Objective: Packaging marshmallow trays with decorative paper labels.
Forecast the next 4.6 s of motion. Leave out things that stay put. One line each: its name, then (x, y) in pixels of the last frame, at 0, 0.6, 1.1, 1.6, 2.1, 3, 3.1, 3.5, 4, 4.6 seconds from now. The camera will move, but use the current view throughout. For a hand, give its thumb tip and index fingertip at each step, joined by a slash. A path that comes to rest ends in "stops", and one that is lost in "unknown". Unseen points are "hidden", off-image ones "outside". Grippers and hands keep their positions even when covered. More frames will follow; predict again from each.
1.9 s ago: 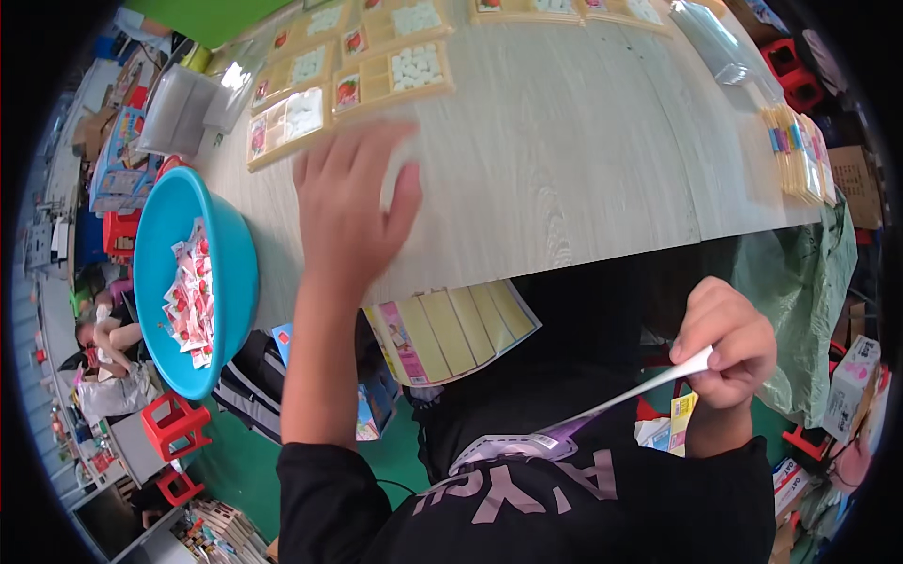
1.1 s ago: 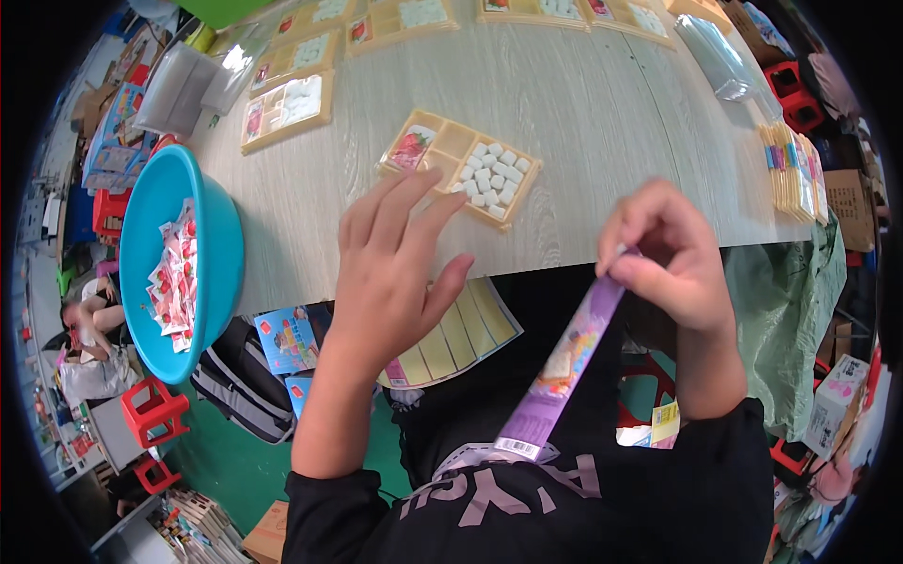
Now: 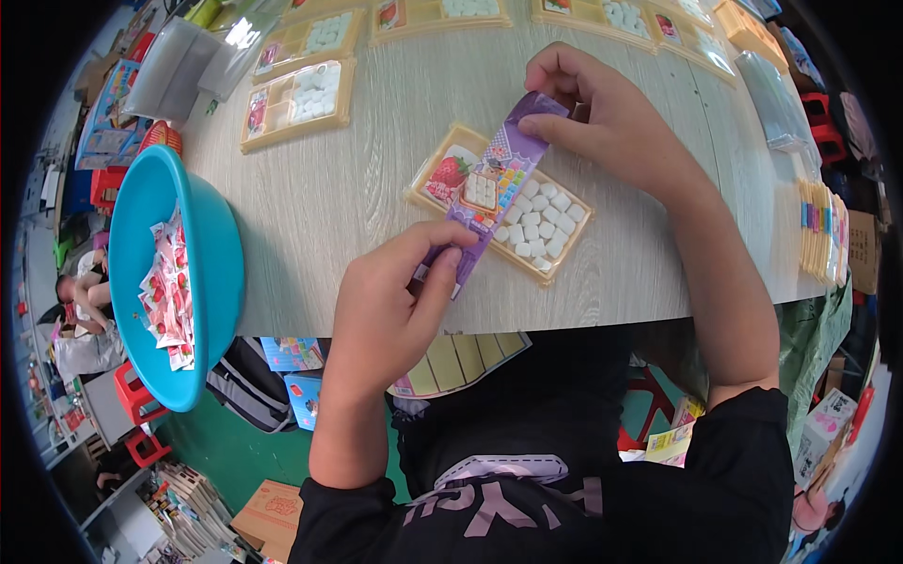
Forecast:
purple paper label: (490, 190) (497, 181) (497, 177) (496, 178) (497, 179) (492, 224) (490, 246) (490, 269) (465, 356) (511, 419)
yellow marshmallow tray: (501, 202) (501, 202) (501, 202) (501, 202) (501, 202) (499, 243) (501, 264) (500, 283) (478, 347) (526, 420)
left hand: (449, 254)/(462, 238) (449, 259)/(442, 241) (446, 247)/(427, 247) (444, 244)/(435, 238) (453, 246)/(457, 234) (464, 319)/(474, 293) (464, 362)/(474, 329) (393, 363)/(400, 352) (440, 345)/(423, 310) (494, 432)/(468, 380)
right hand: (529, 125)/(533, 97) (542, 111)/(547, 83) (539, 111)/(545, 88) (537, 112)/(543, 89) (535, 114)/(543, 95) (504, 206)/(504, 114) (500, 226)/(492, 131) (499, 252)/(482, 160) (472, 343)/(440, 268) (529, 349)/(525, 320)

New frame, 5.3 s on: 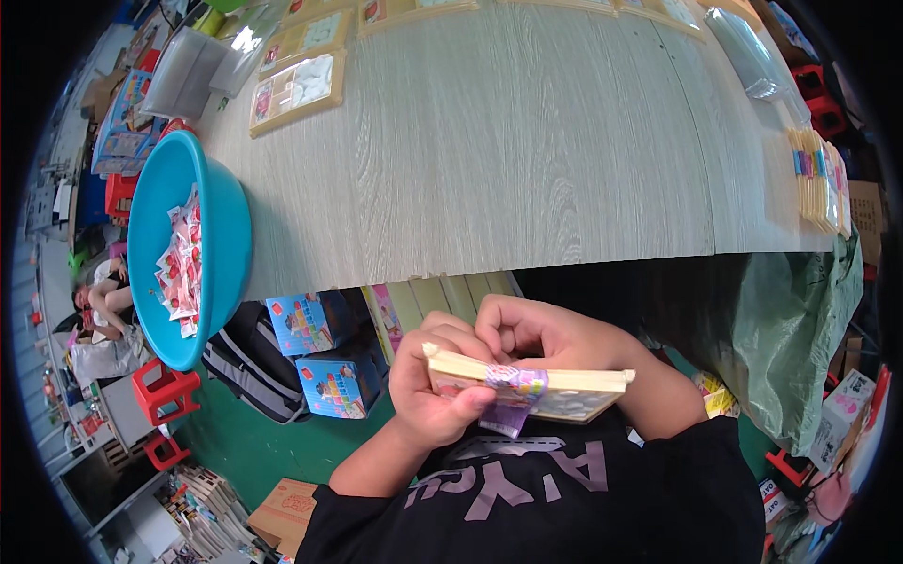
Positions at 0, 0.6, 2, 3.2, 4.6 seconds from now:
purple paper label: (514, 388) (435, 332) (439, 321) (509, 331) (771, 184)
yellow marshmallow tray: (528, 386) (461, 319) (478, 319) (521, 336) (774, 190)
left hand: (498, 393)/(461, 354) (392, 334)/(325, 281) (406, 310)/(383, 264) (469, 319)/(433, 257) (447, 262)/(449, 240)
right hand: (499, 388)/(487, 354) (476, 415)/(479, 385) (487, 376)/(478, 338) (546, 393)/(549, 352) (775, 205)/(788, 211)

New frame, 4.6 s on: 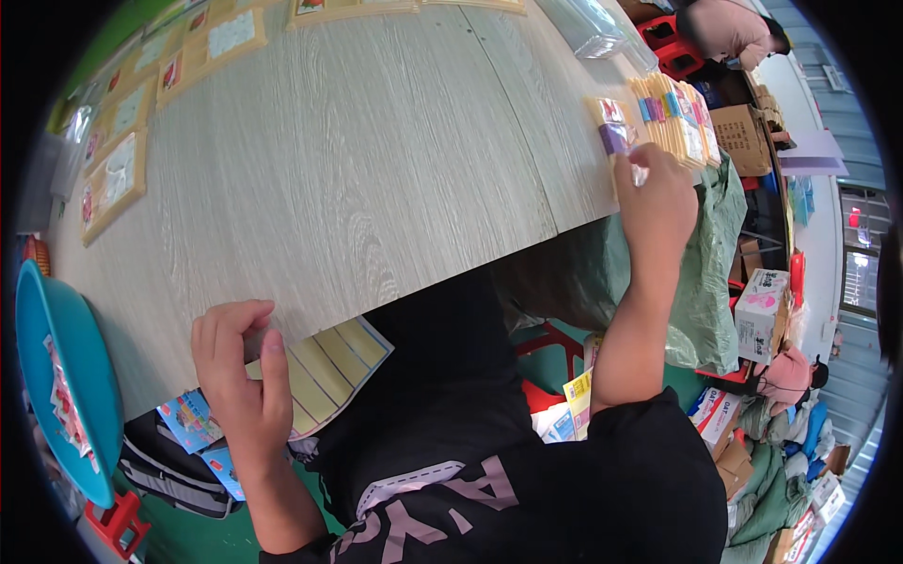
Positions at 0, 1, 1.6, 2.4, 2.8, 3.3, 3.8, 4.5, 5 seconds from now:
purple paper label: (614, 138) (621, 105) stops
yellow marshmallow tray: (618, 144) (627, 118) stops
yellow marshmallow tray: (113, 188) (118, 177) (223, 211) stops
pink paper label: hidden (239, 416) (239, 416) (244, 438) (240, 445) (243, 437) (253, 434) (243, 445) (425, 461)
yellow label backing sheet: (325, 369) (325, 369) (325, 369) (297, 401) (297, 412) (297, 415) (300, 417) (281, 407) (295, 374)
left hand: (271, 335)/(265, 313) (135, 214)/(103, 189) (202, 373)/(172, 366) (224, 376)/(225, 365) (216, 376)/(228, 369) (221, 381)/(230, 372) (223, 388)/(229, 379) (211, 378)/(213, 368) (216, 365)/(206, 351)
right hand: (622, 159)/(639, 159) (563, 129)/(566, 123) (521, 248)/(518, 244) (241, 379)/(219, 358) (238, 390)/(218, 375) (242, 384)/(225, 372) (241, 392)/(226, 381) (280, 402)/(266, 393) (463, 390)/(476, 386)

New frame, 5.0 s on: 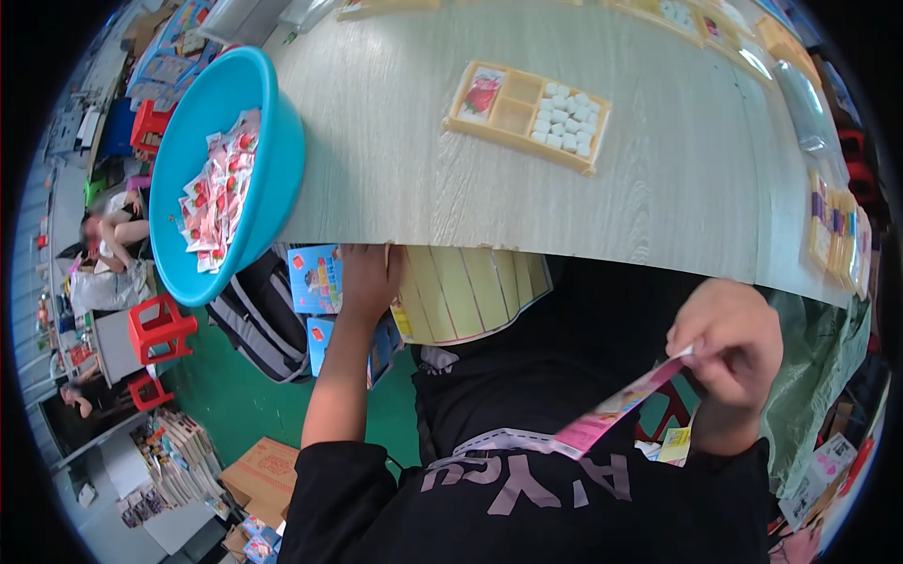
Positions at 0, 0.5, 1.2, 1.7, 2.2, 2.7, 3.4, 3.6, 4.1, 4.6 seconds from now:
yellow marshmallow tray: (528, 116) (528, 116) (528, 116) (528, 116) (528, 116) (518, 123) (507, 155) (505, 145) (494, 143) (491, 141)
pink paper label: (621, 403) (579, 187) (527, 67) (534, 71) (531, 73) (518, 93) (515, 104) (520, 104) (500, 118) (497, 119)
yellow label backing sheet: (466, 292) (492, 295) stops
left hand: (393, 246)/(390, 229) (446, 270)/(443, 209) (474, 154)/(489, 143) (478, 161)/(496, 148) (483, 163)/(499, 148) (467, 185)/(458, 164) (497, 219)/(491, 158) (500, 216)/(483, 152) (498, 214)/(432, 132) (502, 212)/(456, 135)
right hand: (676, 358)/(694, 356) (590, 60)/(576, 22) (530, 34)/(523, 23) (532, 42)/(524, 28) (522, 65)/(519, 31) (516, 105)/(496, 36) (485, 145)/(469, 71) (486, 147)/(469, 65) (464, 165)/(465, 70) (468, 135)/(466, 66)

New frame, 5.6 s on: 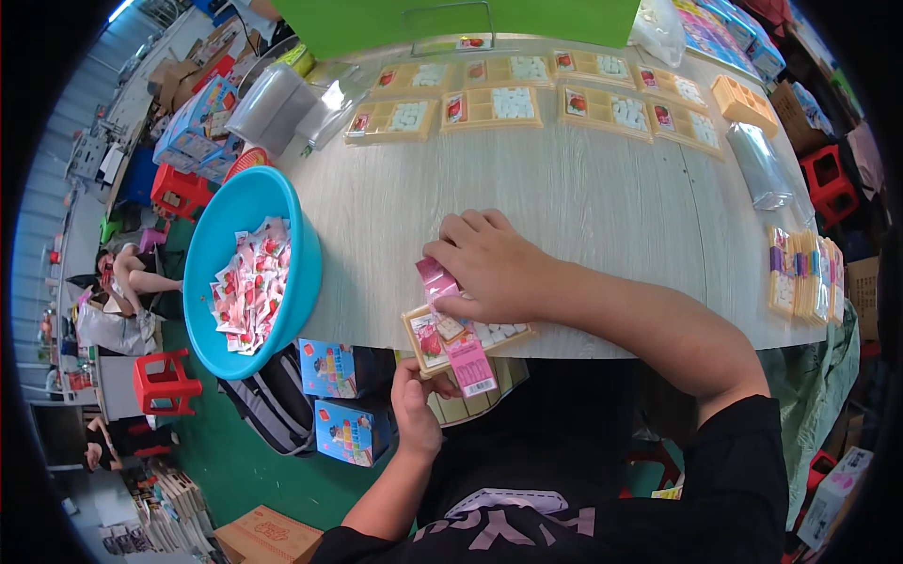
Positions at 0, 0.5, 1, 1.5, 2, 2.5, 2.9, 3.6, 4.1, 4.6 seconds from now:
yellow marshmallow tray: (466, 331) (468, 342) (469, 348) (466, 360) (472, 362) (377, 286) (401, 269) (401, 271) (422, 291) (439, 296)
pink paper label: (454, 327) (456, 350) (453, 346) (455, 368) (460, 369) (355, 309) (376, 288) (366, 289) (390, 304) (412, 305)
left hand: (414, 370)/(428, 367) (431, 357)/(430, 349) (435, 370)/(427, 357) (429, 390)/(407, 361) (426, 382)/(402, 360) (333, 329)/(308, 288) (343, 317)/(328, 274) (341, 319)/(343, 279) (363, 326)/(363, 290) (379, 319)/(375, 293)
right hand: (447, 301)/(433, 250) (444, 301)/(445, 283) (437, 273)/(436, 269) (440, 352)/(453, 355) (443, 370)/(441, 372) (454, 395)/(427, 362) (433, 351)/(424, 333) (423, 330)/(406, 314) (437, 324)/(409, 298) (440, 305)/(435, 285)

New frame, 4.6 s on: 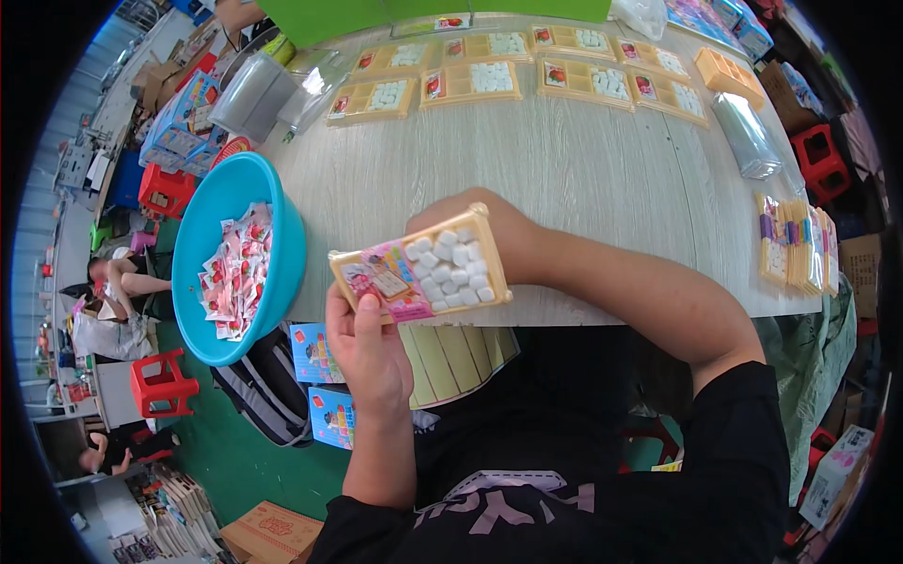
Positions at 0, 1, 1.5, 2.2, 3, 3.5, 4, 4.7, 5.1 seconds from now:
yellow marshmallow tray: (420, 268) (556, 331) (780, 243) (781, 235) (761, 237) stops
pink paper label: (394, 279) (552, 329) (776, 233) (776, 221) (757, 225) stops
yellow label backing sheet: (459, 362) (459, 362) (459, 362) (459, 362) (444, 361) (454, 358) (479, 363) (485, 383) (489, 393)
left hand: (361, 294)/(357, 270) (491, 337)/(493, 294) (520, 377)/(531, 339) (350, 329)/(353, 320) (381, 361)/(380, 354) (430, 412)/(419, 400) (471, 435)/(459, 429) (490, 456)/(478, 448) (501, 462)/(484, 455)
right hand: (423, 278)/(417, 259) (591, 383)/(593, 330) (773, 253)/(798, 258) (773, 240)/(799, 244) (474, 425)/(459, 419) (451, 400)/(434, 396) (483, 422)/(470, 418) (498, 435)/(495, 433) (510, 442)/(507, 437)

